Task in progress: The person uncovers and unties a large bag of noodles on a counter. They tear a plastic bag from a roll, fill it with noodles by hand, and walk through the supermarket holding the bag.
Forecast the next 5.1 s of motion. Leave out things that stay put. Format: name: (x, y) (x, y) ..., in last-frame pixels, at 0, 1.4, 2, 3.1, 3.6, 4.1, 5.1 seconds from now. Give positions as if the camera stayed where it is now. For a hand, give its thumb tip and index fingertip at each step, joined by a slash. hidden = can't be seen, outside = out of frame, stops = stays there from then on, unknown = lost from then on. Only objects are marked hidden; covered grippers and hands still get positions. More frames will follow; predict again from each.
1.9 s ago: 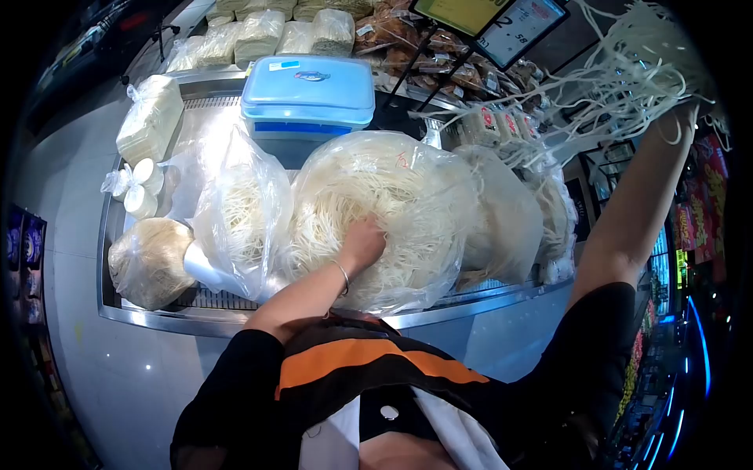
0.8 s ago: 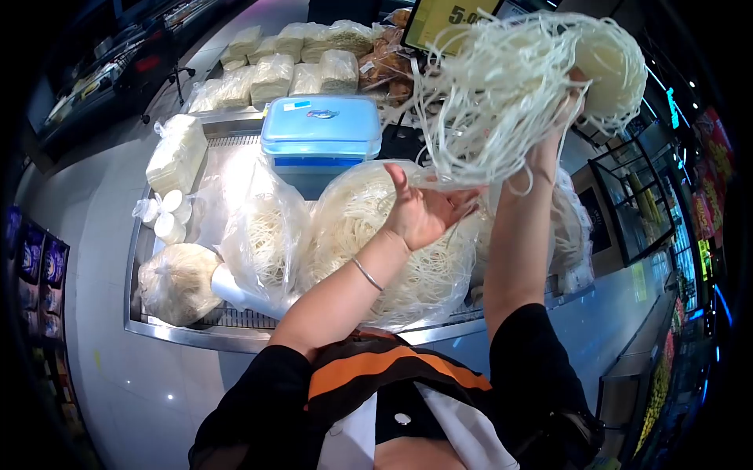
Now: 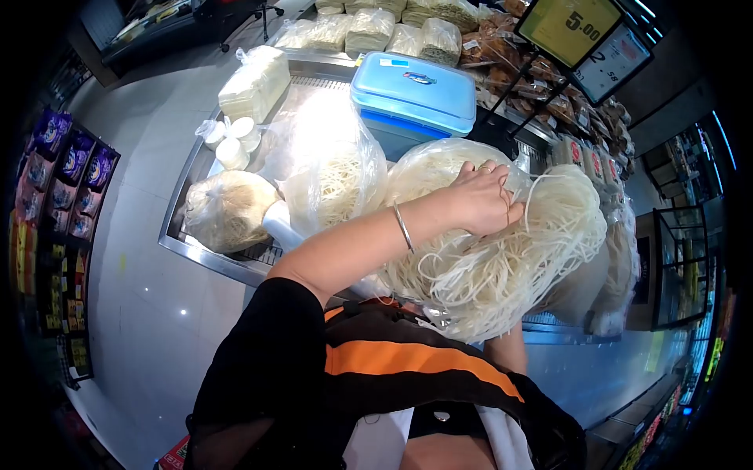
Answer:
small clear plastic bag of noodles: (334, 170) (314, 183) (315, 181) (332, 169) (318, 172) (332, 168) (342, 170)
handful of white noodles: (524, 249) (339, 206) (323, 185) (335, 188) (327, 191) (343, 183) hidden
left hand: (513, 206)/(495, 202) (281, 165)/(286, 144) (360, 202)/(368, 184) (363, 224)/(360, 193) (309, 233)/(345, 206) (335, 197)/(339, 190) (357, 211)/(363, 186)
right hand: (526, 260)/(501, 236) (355, 211)/(347, 185) (329, 158)/(314, 159) (334, 160)/(346, 162) (359, 174)/(354, 148) (387, 179)/(379, 169) (397, 199)/(399, 195)

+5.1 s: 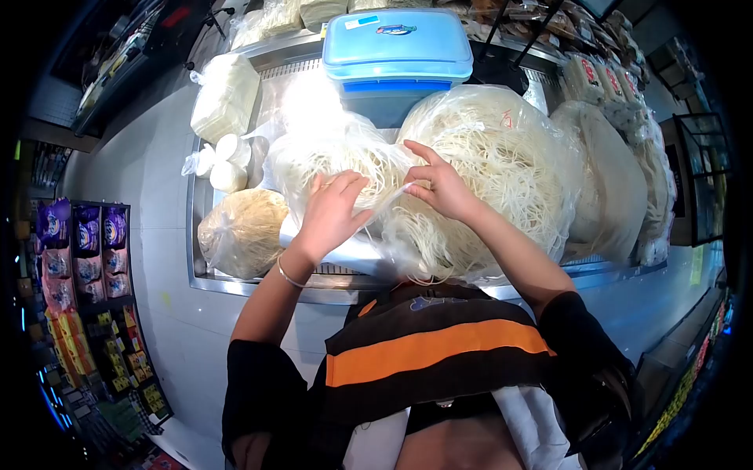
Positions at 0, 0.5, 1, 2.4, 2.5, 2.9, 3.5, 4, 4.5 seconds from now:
small clear plastic bag of noodles: (338, 174) (349, 183) (349, 183) (334, 188) (322, 176) (320, 194) (298, 161) (591, 371) (651, 425)
left hand: (369, 212)/(366, 183) (319, 214)/(321, 219) (337, 177)/(319, 161) (373, 204)/(371, 184) (360, 170)/(354, 154) (320, 164)/(314, 143) (210, 188)/(221, 206) (305, 338)/(349, 368) (659, 418)/(641, 420)
right hand: (409, 186)/(410, 181) (407, 170)/(409, 159) (483, 156)/(484, 168) (392, 180)/(396, 186) (379, 180)/(385, 188) (384, 146)/(387, 158) (396, 106)/(402, 117) (678, 367)/(670, 369) (645, 429)/(642, 429)

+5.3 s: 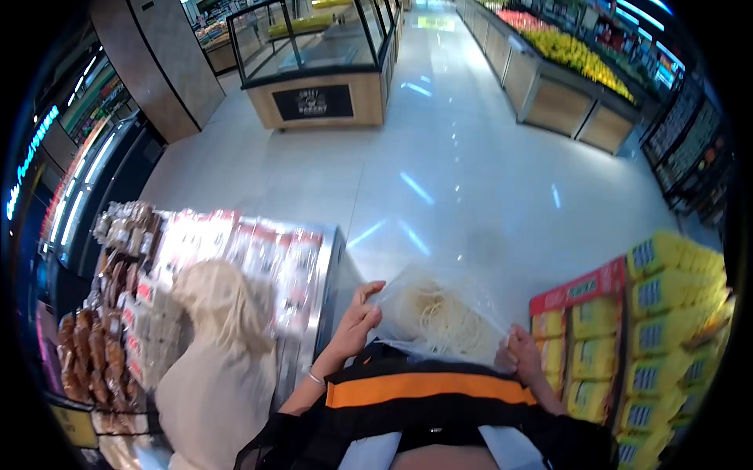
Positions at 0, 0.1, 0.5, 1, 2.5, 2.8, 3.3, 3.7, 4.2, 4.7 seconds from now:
small clear plastic bag of noodles: (439, 316) (446, 267) (416, 138) (321, 96) (195, 73) (194, 68) (205, 55) (221, 43) (235, 31) (255, 16)
left hand: (379, 309)/(375, 322) (380, 257)/(380, 279) (376, 147)/(376, 159) (303, 104)/(307, 111) (190, 75)/(185, 79) (189, 70)/(185, 73) (202, 59)/(200, 61) (216, 50)/(218, 49) (227, 39)/(228, 40) (250, 21)/(251, 21)
right hand: (511, 336)/(511, 343) (518, 282)/(517, 290) (458, 128)/(460, 132) (336, 81)/(339, 82) (206, 65)/(206, 67) (206, 60)/(206, 62) (212, 49)/(213, 50) (223, 37)/(223, 38) (237, 23)/(238, 24) (257, 13)/(256, 13)

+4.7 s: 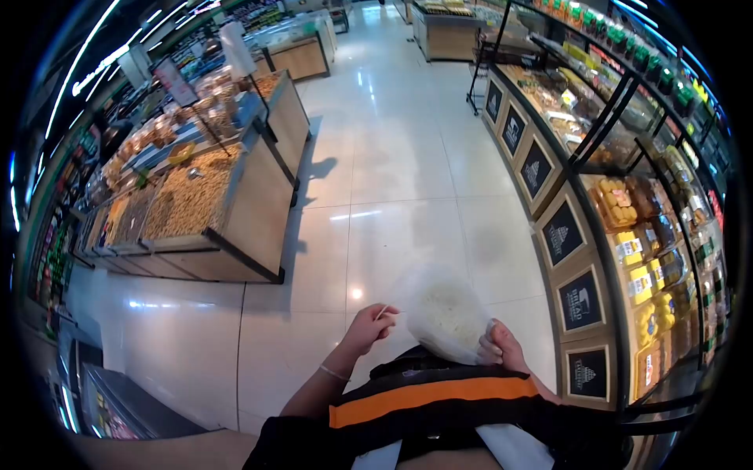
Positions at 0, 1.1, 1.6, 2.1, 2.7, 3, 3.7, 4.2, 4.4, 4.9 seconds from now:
small clear plastic bag of noodles: (446, 315) (385, 53) (373, 27) (366, 20) (373, 8) (372, 10) (380, 2) (366, 2) outside (350, 0)
left hand: (393, 321)/(396, 314) (376, 66)/(376, 65) (363, 35)/(365, 33) (356, 28)/(359, 26) (364, 12)/(365, 11) (366, 17)/(366, 17) (373, 7)/(373, 7) (357, 7)/(358, 8) (354, 4)/(354, 4) (343, 4)/(342, 4)
right hand: (496, 324)/(495, 338) (398, 44)/(397, 46) (379, 22)/(379, 24) (372, 15)/(373, 16) (381, 4)/(381, 4) (377, 4)/(378, 5) outside outside outside outside

